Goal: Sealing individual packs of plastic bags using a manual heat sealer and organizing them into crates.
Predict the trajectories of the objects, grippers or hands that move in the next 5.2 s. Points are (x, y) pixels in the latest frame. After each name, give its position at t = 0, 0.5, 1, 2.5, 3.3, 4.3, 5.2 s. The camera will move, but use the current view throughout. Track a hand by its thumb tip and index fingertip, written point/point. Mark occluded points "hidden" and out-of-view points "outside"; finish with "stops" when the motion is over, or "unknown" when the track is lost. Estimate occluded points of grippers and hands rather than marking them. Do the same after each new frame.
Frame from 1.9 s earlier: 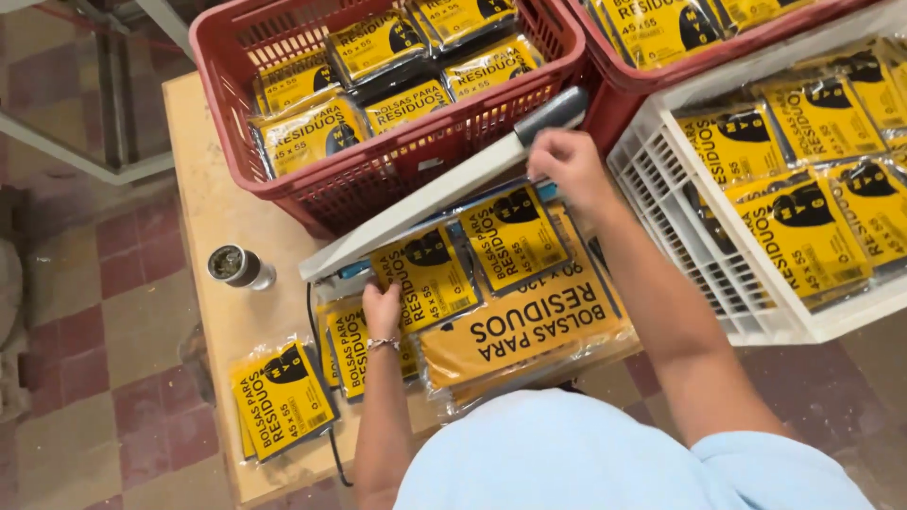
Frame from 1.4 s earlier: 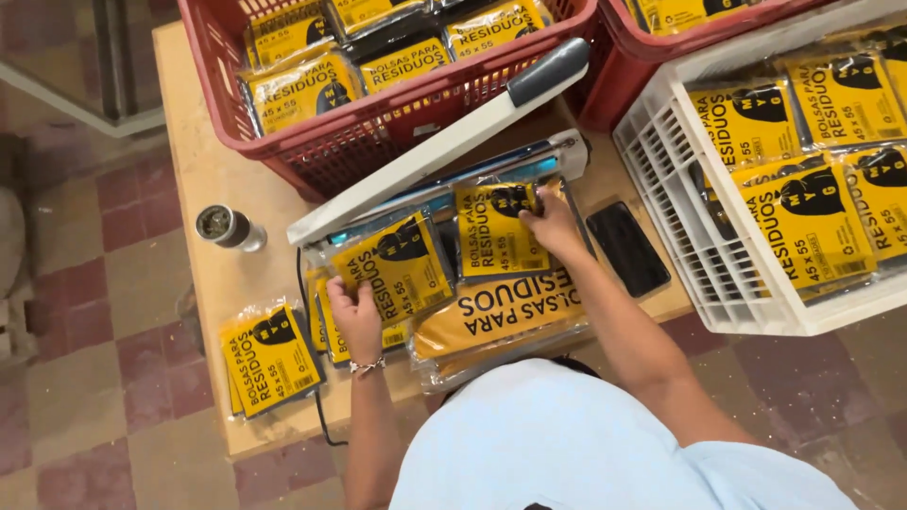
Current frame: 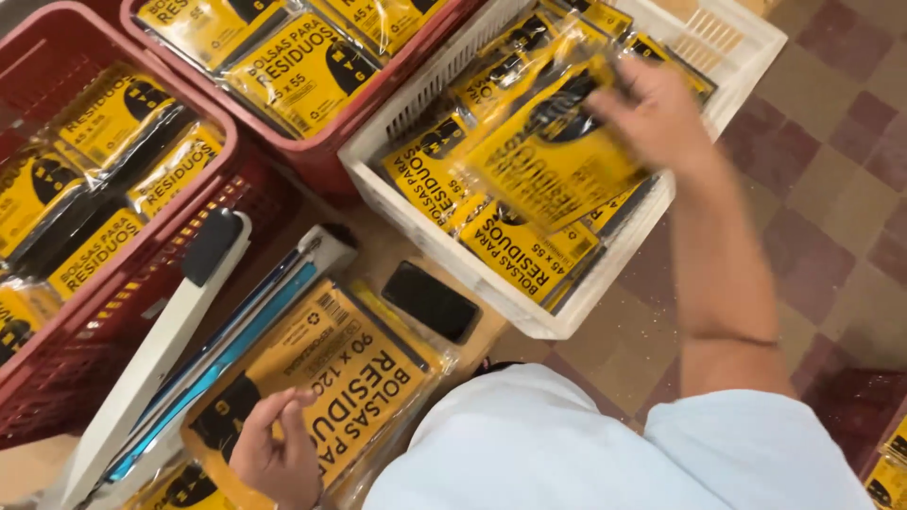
small yellow pack of trash bags: (177, 490) (177, 490) (217, 500) outside (299, 454) (237, 420) (240, 422)
small yellow pack of trash bags: hidden hidden hidden hidden (309, 399) (306, 339) (310, 341)
left hand: (292, 402)/(292, 392) (208, 501)/(199, 504) (187, 496)/outside outside (220, 456)/(228, 449) (174, 442)/(167, 452) (174, 450)/(169, 456)
right hand: (587, 109)/(581, 111) (510, 166)/(498, 140) unknown

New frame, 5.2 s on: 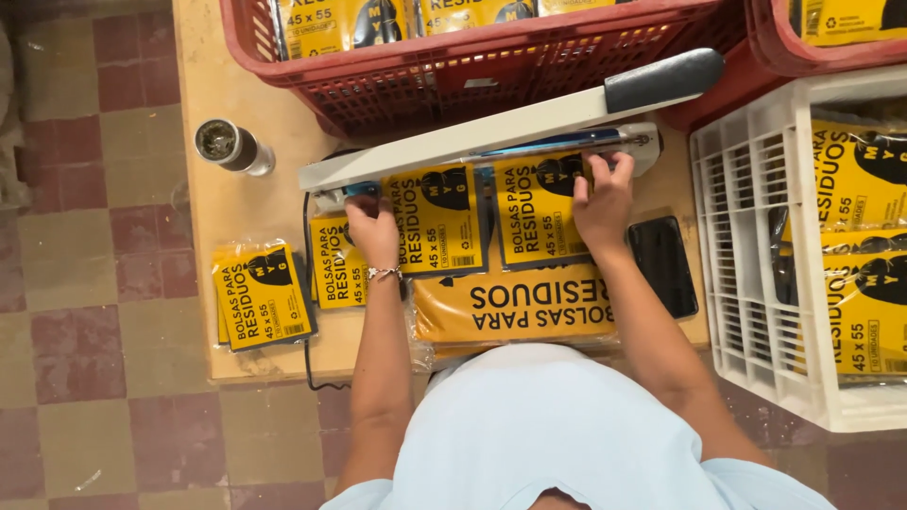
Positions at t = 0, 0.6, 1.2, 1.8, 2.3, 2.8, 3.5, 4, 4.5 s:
white heat sealer lever with dark handle: (510, 127) (489, 140) (466, 156) (461, 155) (467, 158) (471, 154) (496, 123) stops
small yellow pack of trash bags: (432, 220) (433, 219) (433, 225) (431, 224) (429, 226) (429, 220) (434, 231) (430, 252) (546, 246)
small yellow pack of trash bags: (541, 208) (546, 213) (546, 213) (546, 213) (546, 213) (546, 213) (546, 216) (572, 243) (576, 304)
left hand: (379, 198)/(372, 200) (383, 206)/(376, 205) (393, 206)/(380, 220) (397, 206)/(387, 217) (398, 215)/(387, 219) (405, 216)/(376, 209) (414, 235)/(389, 211) (411, 264)/(379, 238) (508, 279)/(508, 247)
right hand: (581, 175)/(591, 157) (538, 100)/(571, 114) (521, 135)/(550, 119) (519, 135)/(550, 116) (517, 135)/(550, 112) (522, 130)/(548, 117) (562, 183)/(586, 172) (595, 245)/(609, 218) (606, 293)/(619, 286)

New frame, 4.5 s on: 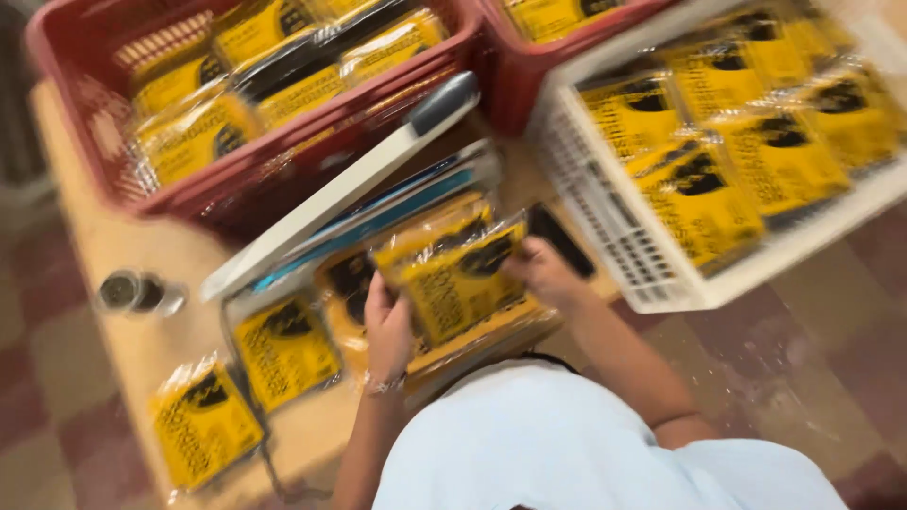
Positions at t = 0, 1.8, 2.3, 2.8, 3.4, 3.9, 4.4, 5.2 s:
small yellow pack of trash bags: (468, 283) (845, 92) hidden hidden hidden hidden hidden hidden
small yellow pack of trash bags: (206, 422) (206, 422) (206, 422) (212, 408) (241, 402) (170, 382) (402, 309) (345, 282)
small yellow pack of trash bags: hidden hidden hidden hidden hidden hidden (454, 284) (434, 231)
left hand: (405, 288)/(395, 262) (430, 305)/(425, 292) (257, 363)/(230, 370) (187, 407)/(177, 421) (205, 367)/(190, 375) (152, 413)/(169, 410) (341, 282)/(348, 286) (303, 290)/(278, 289)
right hand: (493, 267)/(499, 256) (820, 119)/(834, 96) unknown

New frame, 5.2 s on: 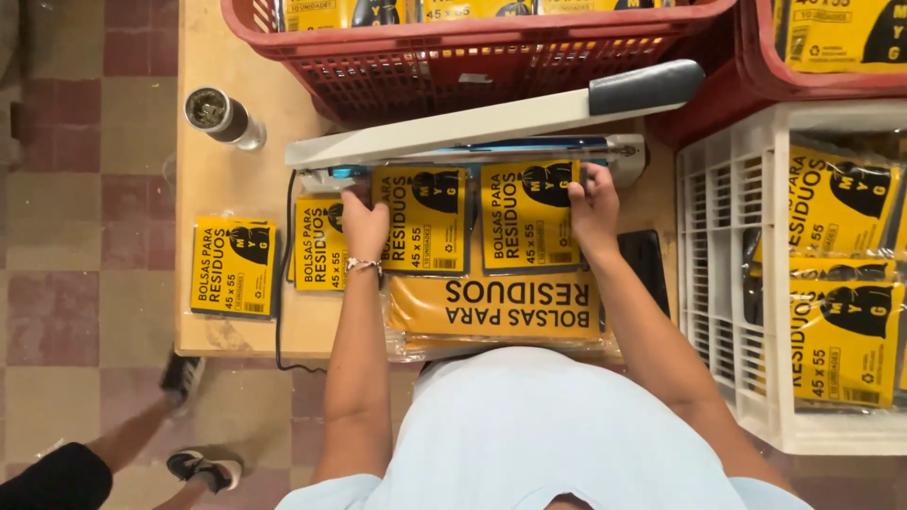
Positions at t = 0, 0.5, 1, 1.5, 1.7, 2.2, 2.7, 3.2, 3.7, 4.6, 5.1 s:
white heat sealer lever with dark handle: (496, 123) (496, 123) (496, 123) (496, 123) (490, 127) (463, 151) (468, 150) (466, 143) (468, 141) (462, 141) (487, 133)
left hand: (379, 207)/(355, 191) (372, 196)/(360, 191) (378, 196)/(364, 189) (419, 204)/(400, 185) (530, 271)/(517, 220) (536, 267)/(525, 221) (498, 265)/(482, 227) (376, 225)/(348, 211) (384, 226)/(372, 209) (393, 212)/(383, 204) (400, 227)/(386, 204)
right hand: (569, 184)/(578, 167) (540, 198)/(569, 160) (480, 233)/(499, 179) (497, 203)/(506, 166) (534, 79)/(558, 77) (534, 132)/(548, 127) (516, 134)/(544, 118) (522, 132)/(558, 135) (527, 137)/(552, 131) (526, 127)/(558, 106) (537, 156)/(548, 164)

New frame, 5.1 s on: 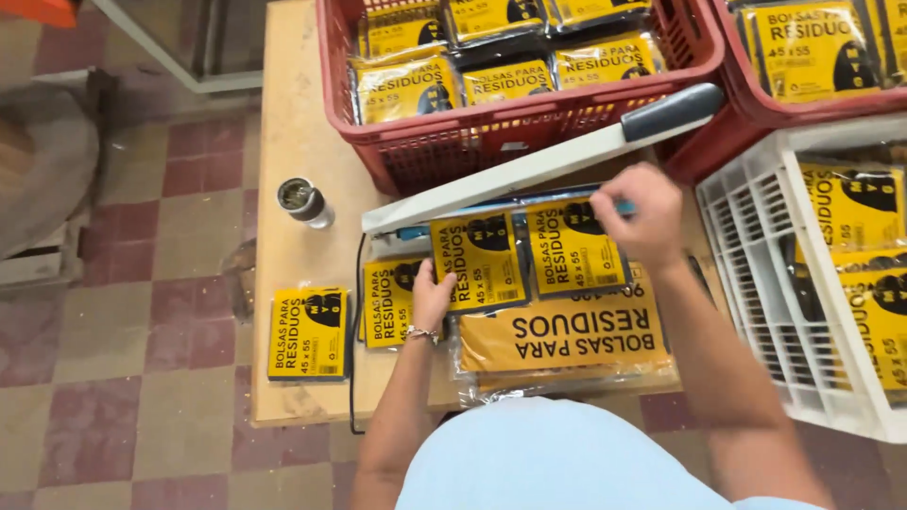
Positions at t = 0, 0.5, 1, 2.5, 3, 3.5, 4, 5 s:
small yellow pack of trash bags: (478, 261) (478, 283) (540, 298) hidden hidden hidden hidden hidden
small yellow pack of trash bags: (575, 246) (565, 251) (615, 325) hidden hidden hidden hidden hidden
small yellow pack of trash bags: (308, 333) (308, 333) (308, 333) (308, 333) (308, 333) (316, 328) (319, 308) (515, 311)
left hand: (460, 276)/(443, 259) (463, 305)/(455, 290) (534, 320)/(526, 306) (666, 327)/(660, 335) (432, 332)/(423, 328) (318, 324)/(290, 321) (318, 317)/(319, 323) (478, 262)/(477, 264)
right hand: (585, 191)/(594, 196) (589, 244)/(603, 238) (640, 288)/(633, 267) unknown

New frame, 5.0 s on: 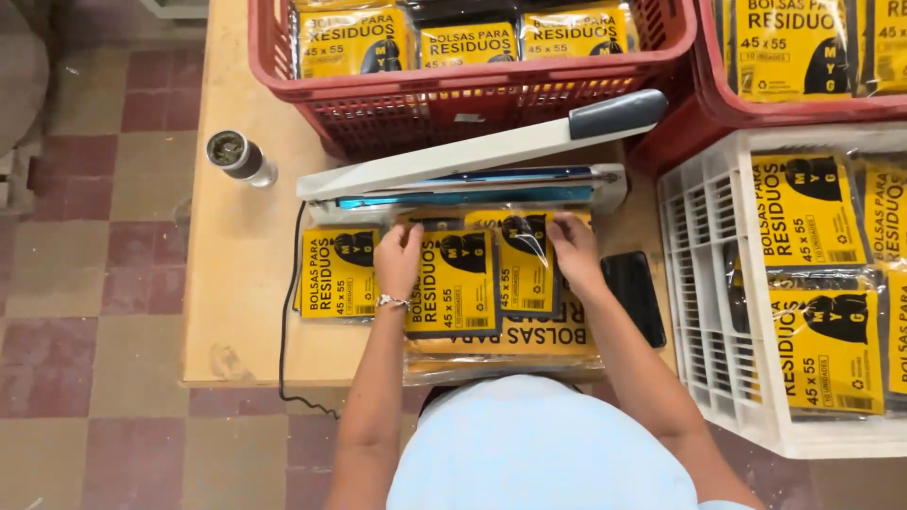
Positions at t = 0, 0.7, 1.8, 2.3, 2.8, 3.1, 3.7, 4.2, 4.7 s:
white heat sealer lever with dark handle: (482, 150) (482, 150) (482, 150) (484, 150) (472, 171) (460, 178) stops
small yellow pack of trash bags: (451, 282) (424, 239) (420, 238) stops
small yellow pack of trash bags: (520, 261) (520, 232) stops
left hand: (417, 229)/(419, 231) (381, 211)/(368, 213) (378, 210)/(369, 215) (483, 243)/(459, 228) (528, 286)/(521, 238) (530, 285)/(522, 237) (433, 246)/(413, 226) (395, 235)/(374, 232) (395, 236)/(376, 230)
right hand: (545, 225)/(548, 216) (563, 198)/(581, 177) (504, 232)/(511, 199) (524, 102)/(541, 103) (523, 148)/(541, 150) (519, 158)/(533, 155) (517, 165)/(535, 153) (517, 167)/(540, 155) (517, 168)/(543, 158)

